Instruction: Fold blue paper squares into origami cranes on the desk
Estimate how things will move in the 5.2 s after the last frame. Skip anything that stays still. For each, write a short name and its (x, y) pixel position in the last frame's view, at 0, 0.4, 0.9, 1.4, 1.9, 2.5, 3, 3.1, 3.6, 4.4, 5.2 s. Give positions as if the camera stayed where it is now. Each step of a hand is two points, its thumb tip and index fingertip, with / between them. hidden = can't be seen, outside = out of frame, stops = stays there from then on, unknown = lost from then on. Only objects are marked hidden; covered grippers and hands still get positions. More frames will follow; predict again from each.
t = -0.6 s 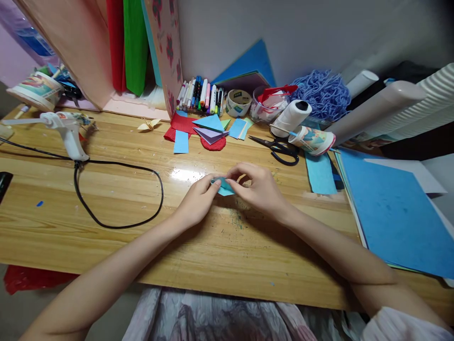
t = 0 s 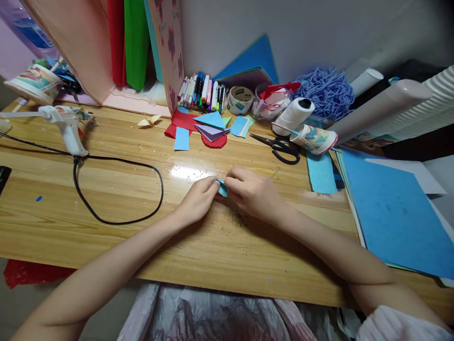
light blue folded origami paper: (222, 189) (222, 190) (222, 191) (232, 185) (228, 186) stops
left hand: (221, 182)/(225, 193) (222, 181)/(226, 191) (222, 179)/(225, 191) (223, 172)/(227, 175) (225, 180)/(225, 179) (224, 180)/(224, 182) (224, 179)/(224, 181) (224, 178)/(224, 182) (226, 178)/(223, 182) (219, 180)/(221, 183) (224, 174)/(219, 179)
right hand: (227, 186)/(228, 191) (229, 189)/(229, 193) (229, 186)/(228, 191) (236, 177)/(232, 178) (231, 178)/(229, 179) (228, 183)/(228, 189) (225, 182)/(228, 189) (225, 182)/(228, 190) (224, 182)/(226, 188) (224, 183)/(224, 191) (228, 178)/(226, 184)

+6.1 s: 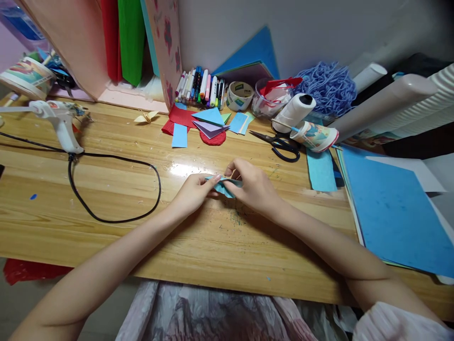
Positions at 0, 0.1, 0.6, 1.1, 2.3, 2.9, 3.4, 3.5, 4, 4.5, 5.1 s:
light blue folded origami paper: (223, 187) (222, 186) (221, 186) (221, 189) (222, 199) (226, 205) (221, 217) (218, 216) (218, 207) (223, 202) (223, 193)
left hand: (229, 176)/(228, 187) (228, 175)/(227, 186) (221, 177)/(223, 189) (220, 179)/(219, 194) (230, 189)/(229, 197) (230, 191)/(230, 205) (233, 203)/(237, 217) (233, 205)/(238, 216) (229, 193)/(221, 211) (227, 188)/(225, 204) (225, 184)/(224, 198)
right hand: (227, 181)/(227, 178) (225, 181)/(227, 179) (225, 182)/(224, 182) (226, 187)/(226, 190) (237, 188)/(233, 193) (243, 191)/(238, 197) (244, 197)/(238, 204) (243, 197)/(236, 204) (228, 192)/(228, 191) (230, 185)/(229, 188) (228, 180)/(228, 180)

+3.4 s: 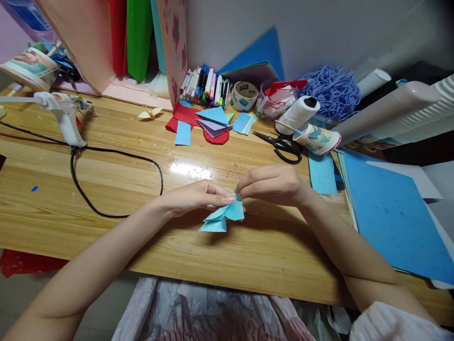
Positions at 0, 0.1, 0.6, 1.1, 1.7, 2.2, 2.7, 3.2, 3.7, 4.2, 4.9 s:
light blue folded origami paper: (223, 215) (220, 214) (221, 205) (225, 200) (226, 191) (231, 194) (229, 190) (237, 180) (233, 188) (232, 194) (232, 194)
left hand: (237, 201)/(239, 216) (236, 204)/(240, 215) (232, 191)/(223, 209) (230, 187)/(227, 203) (228, 182)/(227, 197) (234, 182)/(236, 199) (227, 181)/(232, 185) (234, 189)/(237, 167) (230, 183)/(231, 179) (226, 185)/(229, 188) (227, 187)/(229, 190)
right hand: (248, 196)/(241, 203) (246, 196)/(239, 202) (231, 190)/(231, 190) (233, 184)/(232, 187) (231, 178)/(231, 179) (238, 175)/(236, 179) (234, 178)/(230, 180) (243, 162)/(243, 164) (239, 179)/(232, 179) (232, 190)/(232, 186) (233, 179)/(234, 185)

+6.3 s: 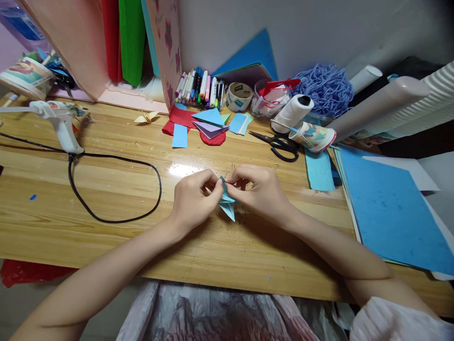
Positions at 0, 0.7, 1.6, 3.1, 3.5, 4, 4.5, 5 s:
light blue folded origami paper: (226, 200) (230, 197) (231, 195) (231, 186) (228, 182) (227, 182) (227, 193) (227, 192)
left hand: (221, 183)/(218, 192) (221, 178)/(221, 189) (222, 180)/(223, 184) (217, 173)/(217, 178) (214, 169)/(212, 176) (216, 173)/(215, 168) (224, 182)/(228, 184) (226, 183)/(228, 184)
right hand: (226, 184)/(231, 189) (227, 182)/(227, 189) (222, 183)/(223, 180) (237, 176)/(226, 173) (241, 181)/(231, 172) (237, 178)/(231, 177) (231, 183)/(227, 182) (230, 183)/(227, 178)

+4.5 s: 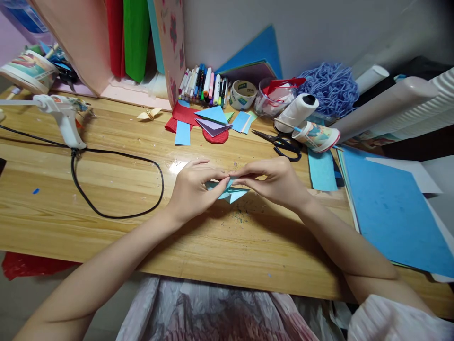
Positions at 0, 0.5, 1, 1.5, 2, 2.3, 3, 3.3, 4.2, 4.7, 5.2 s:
light blue folded origami paper: (230, 190) (231, 190) (232, 190) (233, 195) (232, 197) (232, 196) (229, 179) (227, 175) (232, 188) (231, 186) (224, 183)
left hand: (228, 179)/(231, 182) (230, 181)/(232, 181) (231, 182)/(232, 183) (230, 183)/(233, 185) (234, 190)/(233, 188) (231, 188)/(233, 192) (229, 184)/(231, 159) (226, 170)/(239, 167) (236, 181)/(241, 190) (233, 178)/(230, 192) (228, 174)/(237, 166)
right hand: (234, 181)/(230, 180) (234, 180)/(231, 175) (236, 179)/(234, 177) (237, 184)/(238, 185) (235, 182)/(234, 186) (235, 185)/(232, 189) (241, 183)/(230, 183) (237, 177)/(229, 176) (230, 181)/(232, 175) (229, 179)/(231, 176) (230, 179)/(232, 171)

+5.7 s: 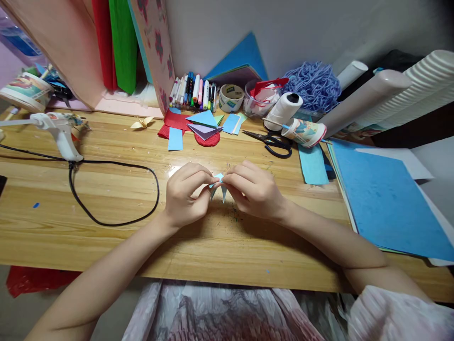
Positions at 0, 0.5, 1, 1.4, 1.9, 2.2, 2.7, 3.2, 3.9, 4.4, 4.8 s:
light blue folded origami paper: (218, 186) (221, 174) (213, 177) (219, 184) (215, 176) (214, 179) (215, 184) (212, 184) (220, 182) (224, 183) (217, 181)
left hand: (217, 184)/(218, 188) (229, 209)/(225, 160) (216, 175)/(211, 182) (222, 178)/(215, 185) (218, 170)/(219, 180) (218, 173)/(218, 182) (223, 179)/(220, 188) (225, 188)/(220, 186) (221, 175)/(220, 189) (234, 194)/(235, 192) (227, 182)/(232, 191)
right hand: (225, 183)/(223, 189) (223, 170)/(227, 175) (214, 183)/(215, 185) (220, 181)/(223, 193) (222, 181)/(221, 173) (224, 184)/(221, 178) (225, 188)/(220, 191) (225, 192)/(217, 194) (224, 180)/(227, 186) (223, 192)/(230, 196) (224, 188)/(224, 172)

